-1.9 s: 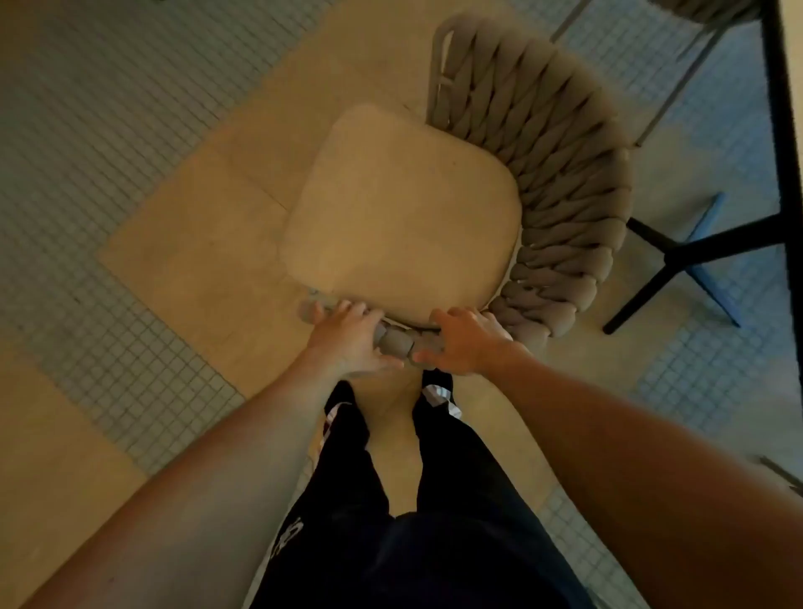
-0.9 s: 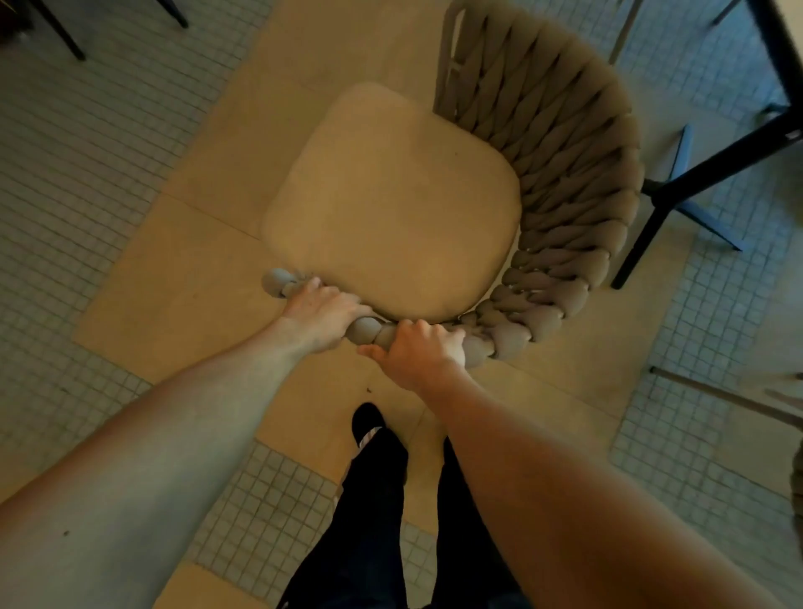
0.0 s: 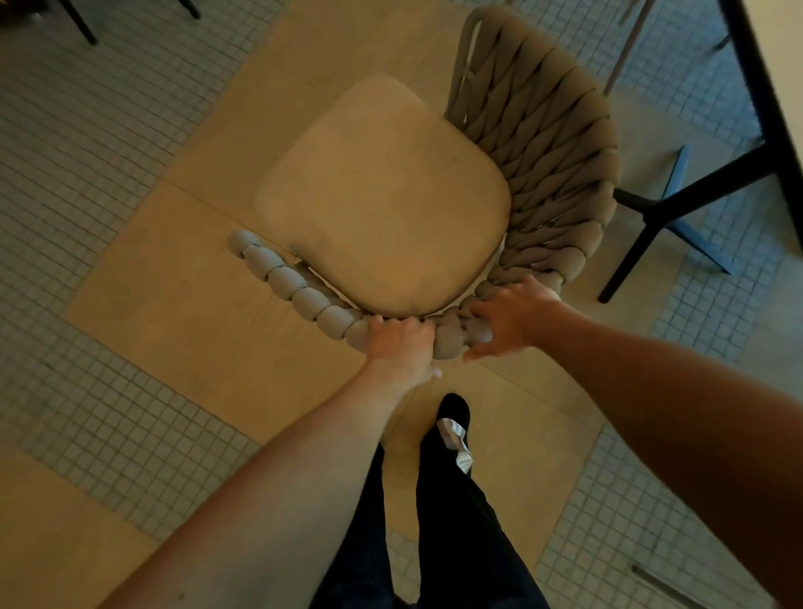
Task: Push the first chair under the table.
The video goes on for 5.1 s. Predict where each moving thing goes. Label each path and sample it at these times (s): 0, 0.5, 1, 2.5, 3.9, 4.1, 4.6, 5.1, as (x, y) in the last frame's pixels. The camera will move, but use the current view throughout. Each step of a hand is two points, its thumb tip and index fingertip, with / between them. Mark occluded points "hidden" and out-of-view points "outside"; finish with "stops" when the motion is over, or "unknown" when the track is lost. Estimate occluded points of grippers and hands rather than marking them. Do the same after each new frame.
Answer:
woven-back chair with beige cushion: (408, 207) (406, 212) (420, 211) (442, 207) (450, 206) stops
left hand: (440, 372)/(423, 340) (395, 342)/(408, 340) (309, 304)/(335, 298) (346, 300)/(373, 297) (439, 328)/(440, 337) (406, 326)/(410, 332) (362, 319)/(376, 304) (470, 375)/(461, 340)
right hand: (457, 359)/(471, 316) (432, 360)/(467, 331) (359, 342)/(391, 329) (378, 342)/(418, 328) (477, 360)/(503, 329) (441, 362)/(478, 342) (394, 353)/(428, 334) (483, 368)/(493, 321)

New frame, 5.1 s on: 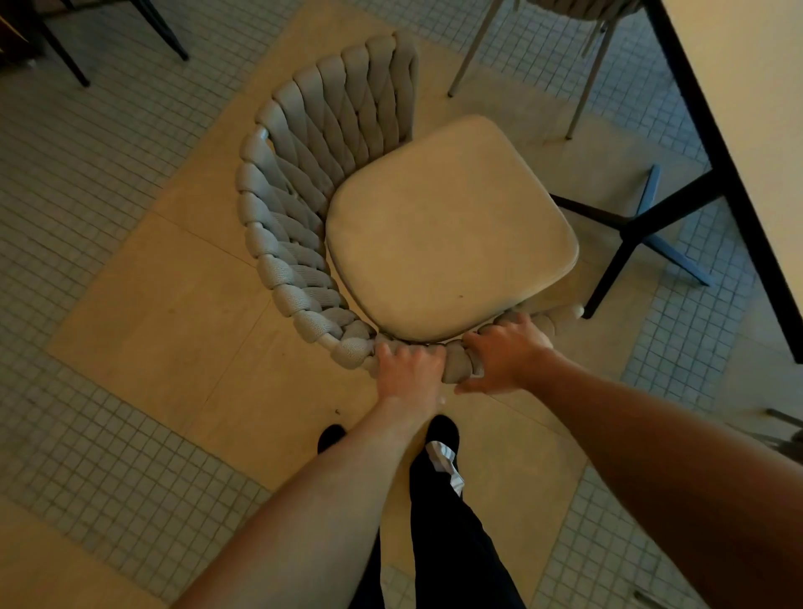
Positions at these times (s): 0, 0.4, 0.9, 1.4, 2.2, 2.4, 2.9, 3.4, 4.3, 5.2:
woven-back chair with beige cushion: (427, 232) (426, 236) (424, 248) (418, 248) (418, 242) (418, 242) (418, 242) (418, 242) (420, 248) (482, 220)
left hand: (441, 396)/(432, 362) (434, 357)/(441, 357) (373, 365)/(399, 356) (346, 365)/(373, 351) (361, 315)/(348, 291) (341, 292)/(333, 269) (304, 241)/(318, 218) (275, 247)/(300, 221) (234, 225)/(268, 203) (324, 194)/(349, 186)
right hand: (452, 390)/(463, 341) (458, 387)/(482, 348) (397, 402)/(439, 376) (378, 395)/(422, 373) (387, 337)/(423, 304) (373, 324)/(414, 297) (297, 271)/(355, 279) (264, 262)/(324, 284) (232, 234)/(272, 265) (335, 202)/(364, 230)

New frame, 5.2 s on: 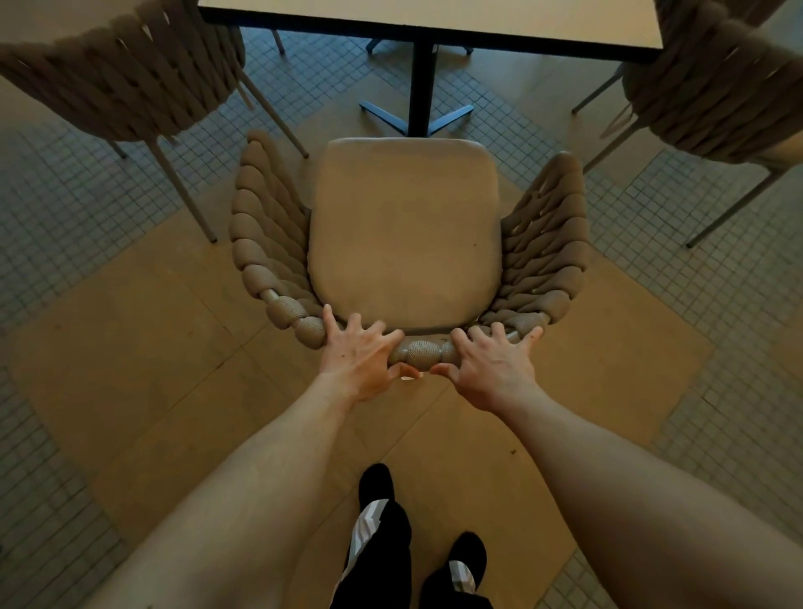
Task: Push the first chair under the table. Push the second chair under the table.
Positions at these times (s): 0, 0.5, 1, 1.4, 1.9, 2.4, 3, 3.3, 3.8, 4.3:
woven-back chair with beige cushion: (406, 245) (413, 231) (419, 221) (428, 207) stops
left hand: (422, 368)/(394, 345) (423, 343)/(399, 318) (430, 322)/(404, 299) (422, 311)/(398, 292) (356, 291)/(336, 282) (211, 309)/(192, 298) (30, 264)/(27, 253) outside outside outside
right hand: (431, 359)/(455, 341) (433, 332)/(457, 318) (441, 312)/(462, 298) (441, 318)/(461, 292) (405, 306)/(418, 268) (276, 310)/(288, 267) (104, 281)/(144, 242) (56, 234)/(99, 201) (30, 117)/(76, 101) (5, 41)/(55, 36)

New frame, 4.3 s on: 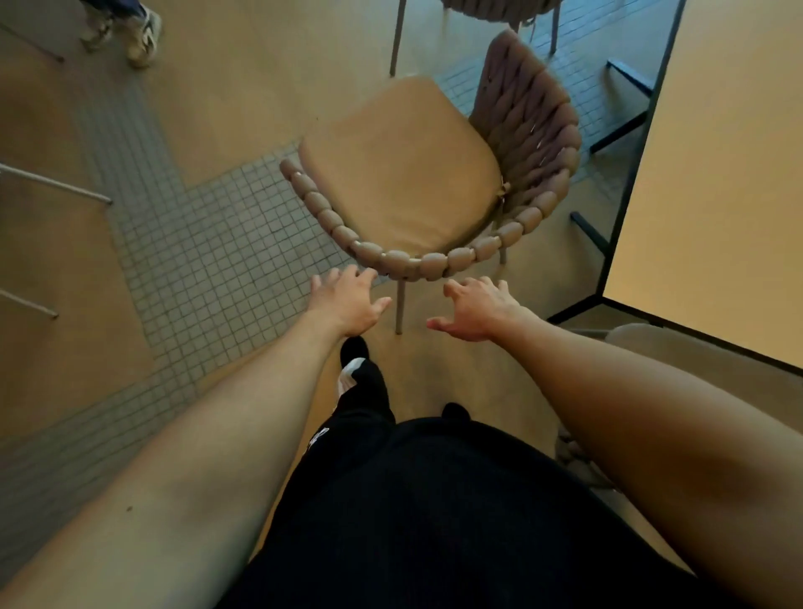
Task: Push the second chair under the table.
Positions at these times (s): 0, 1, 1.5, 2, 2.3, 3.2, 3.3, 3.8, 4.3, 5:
woven-back chair with tied beige cushion: (414, 170) (412, 172) (412, 168) (418, 167) (418, 168) (438, 173) (438, 173) (437, 170) (434, 172) (442, 174)
left hand: (390, 296)/(371, 274) (380, 261)/(385, 259) (346, 244)/(365, 250) (334, 249)/(347, 227) (384, 275)/(389, 248) (340, 219)/(358, 214) (336, 220)/(350, 212) (405, 272)/(409, 244) (387, 249)/(400, 244) (345, 240)/(358, 223)
right hand: (426, 321)/(447, 291) (415, 281)/(433, 257) (383, 269)/(412, 259) (360, 256)/(384, 249) (400, 268)/(419, 250) (351, 240)/(380, 242) (355, 240)/(381, 239) (428, 275)/(449, 256) (406, 266)/(433, 259) (371, 263)/(390, 252)

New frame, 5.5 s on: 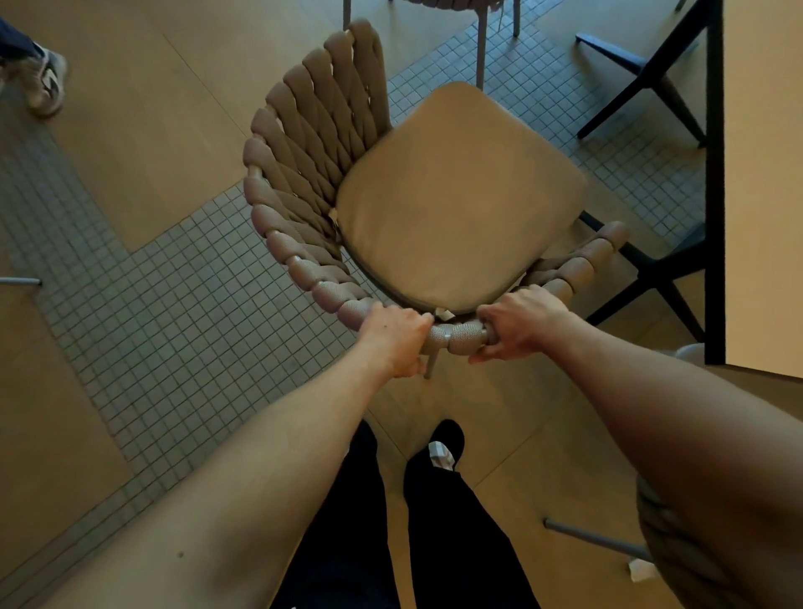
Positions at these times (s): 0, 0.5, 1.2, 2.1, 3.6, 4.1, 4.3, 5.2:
woven-back chair with tied beige cushion: (442, 207) (448, 213) (455, 217) (453, 219) (453, 206) stops
left hand: (419, 359)/(419, 326) (390, 345)/(405, 326) (364, 346)/(378, 308) (398, 329)/(407, 312) (255, 292)/(248, 258) (184, 249)/(190, 214) (189, 200)/(198, 170) (245, 80)/(276, 72)
right hand: (467, 360)/(489, 327) (427, 360)/(460, 339) (403, 362)/(430, 337) (412, 342)/(450, 324) (281, 319)/(330, 280) (195, 257)/(262, 217) (195, 212)/(269, 192) (248, 106)/(307, 141)

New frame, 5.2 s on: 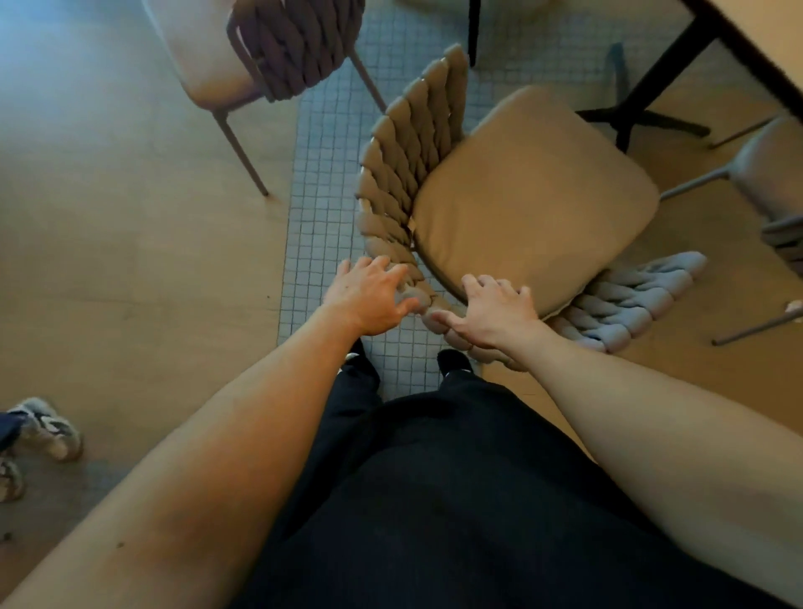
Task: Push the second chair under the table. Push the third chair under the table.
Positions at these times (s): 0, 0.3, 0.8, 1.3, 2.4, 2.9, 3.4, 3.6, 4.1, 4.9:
woven-back chair with tied beige cushion: (521, 213) (521, 213) (521, 213) (510, 222) (551, 163) (556, 157) (558, 154) (561, 154) (569, 143) (569, 143)
left hand: (418, 294)/(404, 264) (398, 286)/(400, 253) (421, 302)/(419, 272) (415, 313)/(417, 280) (466, 224)/(463, 200) (467, 218)/(466, 194) (468, 218)/(467, 193) (470, 216)/(470, 191) (464, 188)/(467, 165) (310, 76)/(297, 62)
right hand: (432, 308)/(465, 287) (416, 298)/(456, 290) (425, 308)/(467, 308) (417, 306)/(447, 311) (469, 216)/(493, 232) (470, 210)/(495, 227) (472, 211)/(495, 226) (472, 211)/(496, 226) (465, 213)/(491, 210) (327, 83)/(357, 69)

